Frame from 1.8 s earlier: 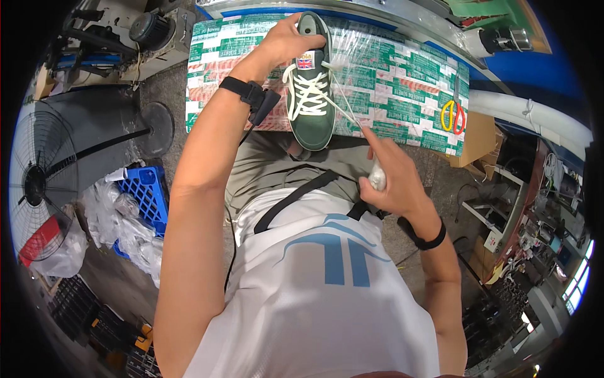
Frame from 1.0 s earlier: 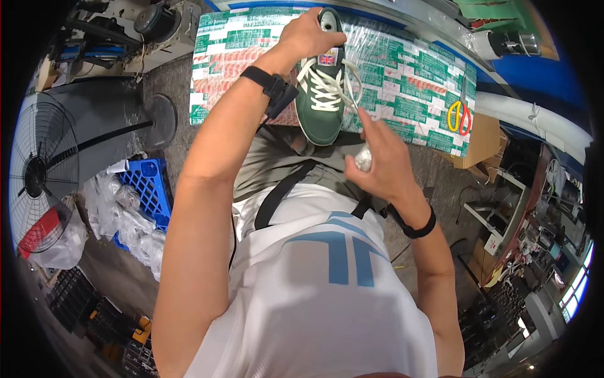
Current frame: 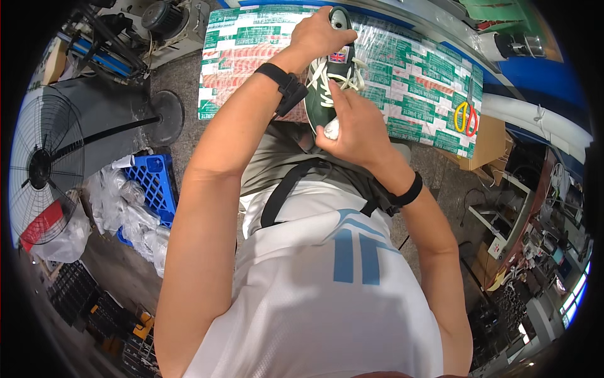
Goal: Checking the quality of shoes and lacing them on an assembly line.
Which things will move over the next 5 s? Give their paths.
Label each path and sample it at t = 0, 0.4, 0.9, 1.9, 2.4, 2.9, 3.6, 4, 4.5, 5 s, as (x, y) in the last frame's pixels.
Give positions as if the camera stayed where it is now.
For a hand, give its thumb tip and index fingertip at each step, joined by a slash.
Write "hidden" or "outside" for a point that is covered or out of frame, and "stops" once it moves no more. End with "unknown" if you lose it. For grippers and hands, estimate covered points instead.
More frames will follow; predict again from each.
green sneaker with white laces: (330, 76) (330, 77) (331, 80) (318, 73) (258, 4) outside outside outside outside hidden
green sneaker with white laces: hidden hidden hidden outside outside outside outside (335, 38) (318, 77) (314, 87)
lacing hook tool with white wrapped handle: (332, 128) (335, 134) (363, 137) (340, 116) (359, 103) (350, 108) (348, 107) (362, 96) (373, 108) (350, 100)
left hand: (351, 38)/(329, 15) (353, 37)/(330, 15) (349, 36)/(330, 15) (309, 32)/(308, 36) (254, 5)/outside unknown
right hand: (320, 128)/(331, 85) (323, 133)/(339, 88) (342, 142)/(352, 97) (327, 114)/(334, 96) (345, 103)/(358, 79) (347, 107)/(356, 91) (344, 105)/(354, 94) (354, 96)/(367, 80) (359, 109)/(373, 83) (338, 103)/(346, 86)

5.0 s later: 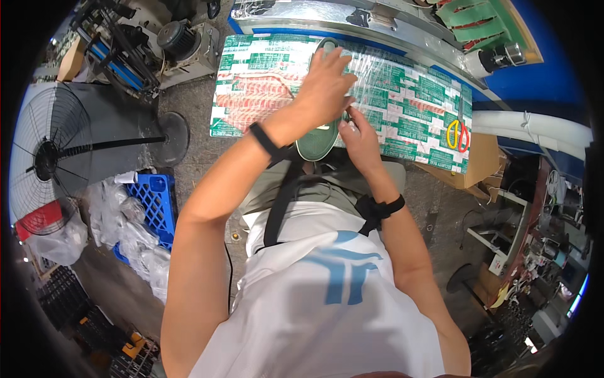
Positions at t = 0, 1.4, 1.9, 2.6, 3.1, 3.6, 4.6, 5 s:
green sneaker with white laces: (319, 109) (321, 91) (320, 103) stops
lacing hook tool with white wrapped handle: (350, 123) (298, 123) (333, 134) (348, 151) (351, 163) (324, 140) (332, 166) (340, 159)
left hand: (340, 91)/(343, 77) (335, 66)/(332, 39) (347, 69)/(325, 45) (339, 63)/(324, 44) (341, 64)/(323, 44) (343, 65)/(323, 41) (339, 63)/(320, 43) (338, 63)/(319, 44)
right hand: (340, 125)/(346, 110) (284, 134)/(284, 115) (320, 135)/(337, 94) (332, 156)/(347, 110) (336, 166)/(348, 122) (312, 143)/(323, 100) (318, 166)/(327, 122) (326, 160)/(336, 118)

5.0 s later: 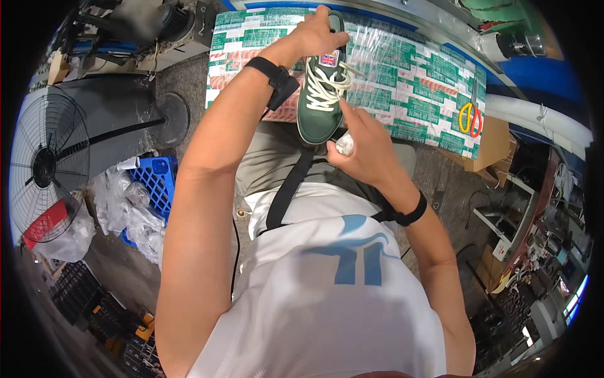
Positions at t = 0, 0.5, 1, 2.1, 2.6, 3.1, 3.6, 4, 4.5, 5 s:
green sneaker with white laces: (322, 83) (316, 74) (273, 24) outside outside outside hidden hidden hidden hidden
green sneaker with white laces: hidden outside outside outside outside (353, 77) (329, 80) (325, 79) (328, 76) (326, 82)
lacing hook tool with white wrapped handle: (345, 143) (340, 115) (354, 109) (344, 115) (349, 110) (389, 101) (374, 118) (338, 111) (313, 133) (350, 107)
left hand: (343, 37)/(321, 16) (305, 42)/(290, 39) (264, 29)/(259, 19) outside outside (328, 91)/(311, 71) (293, 81)/(292, 85) (314, 28)/(295, 11) (342, 42)/(326, 18) (352, 43)/(323, 19)
right hand: (329, 143)/(341, 98) (323, 115)/(330, 97) (342, 108)/(357, 83) (338, 113)/(351, 100) (341, 112)/(354, 96) (378, 96)/(390, 79) (360, 119)/(373, 91) (330, 112)/(333, 64) (297, 145)/(301, 99) (335, 114)/(348, 67)

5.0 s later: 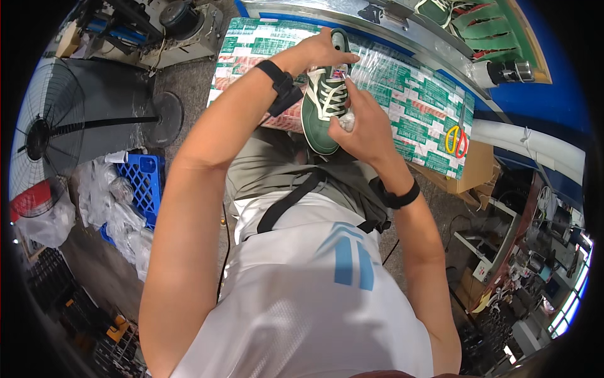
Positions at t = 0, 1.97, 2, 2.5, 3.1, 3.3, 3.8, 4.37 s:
green sneaker with white laces: (327, 94) (327, 96) (326, 95) (327, 96) (327, 95) (325, 94) (320, 88) (279, 12)
lacing hook tool with white wrapped handle: (346, 120) (360, 153) (363, 158) (339, 137) (344, 144) (325, 145) (341, 123) (367, 120)
left hand: (353, 62)/(328, 37) (347, 54)/(323, 32) (347, 54)/(323, 32) (351, 56)/(322, 32) (351, 56)/(322, 30) (350, 56)/(321, 31) (313, 45)/(302, 44) (264, 21)/(262, 5)
right hand: (332, 125)/(348, 83) (347, 151)/(357, 107) (350, 158)/(360, 113) (328, 139)/(339, 94) (322, 148)/(336, 105) (313, 149)/(328, 107) (328, 118)/(342, 101) (350, 119)/(366, 97)

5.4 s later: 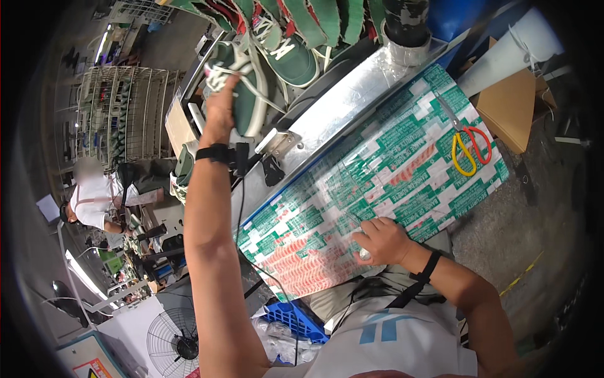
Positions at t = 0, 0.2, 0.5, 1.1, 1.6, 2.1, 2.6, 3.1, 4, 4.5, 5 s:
green sneaker with white laces: (241, 87) (209, 112) (247, 195) (255, 204) (273, 200) (280, 287) (314, 268) (324, 253) (331, 238) (329, 244) (332, 239)
lacing hook tool with white wrapped handle: (364, 251) (364, 250) (363, 246) (357, 236) (361, 237) (361, 237) (361, 237) (369, 214) (333, 285) (335, 298) (355, 295)
left hand: (239, 74)/(238, 81) (202, 108)/(215, 110) (259, 208)/(249, 194) (255, 213)/(256, 202) (274, 206)/(270, 195) (268, 292)/(280, 290) (287, 277)/(301, 271) (298, 222)/(270, 212) (315, 201)/(282, 182) (314, 205)/(281, 193) (318, 199)/(283, 185)
right hand: (361, 251)/(362, 239) (360, 249)/(364, 239) (359, 244)/(362, 233) (353, 237)/(354, 208) (307, 205)/(307, 183) (319, 283)/(315, 264) (356, 239)/(350, 216) (383, 212)/(370, 194) (336, 283)/(316, 258) (328, 307)/(320, 272) (353, 297)/(335, 267)

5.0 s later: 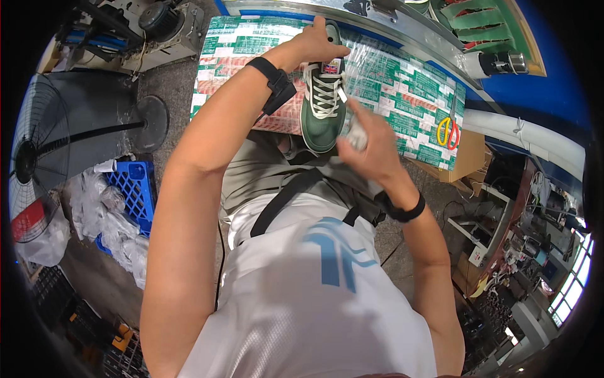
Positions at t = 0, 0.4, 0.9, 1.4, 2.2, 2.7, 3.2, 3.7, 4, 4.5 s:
green sneaker with white laces: (324, 90) (323, 92) (322, 92) (322, 92) (295, 84) outside outside outside outside hidden
lacing hook tool with white wrapped handle: (357, 137) (363, 140) (346, 129) (358, 149) (339, 113) (372, 110) (370, 117) stops
left hand: (347, 55)/(316, 24) (345, 55)/(318, 28) (341, 53)/(314, 25) (344, 55)/(316, 24) (282, 59)/(269, 58) (249, 4)/outside outside outside outside outside
right hand: (337, 144)/(345, 101) (354, 145)/(362, 101) (335, 138)/(344, 90) (333, 156)/(343, 111) (325, 102)/(325, 97) (357, 109)/(381, 85) (356, 116)/(385, 91) stops

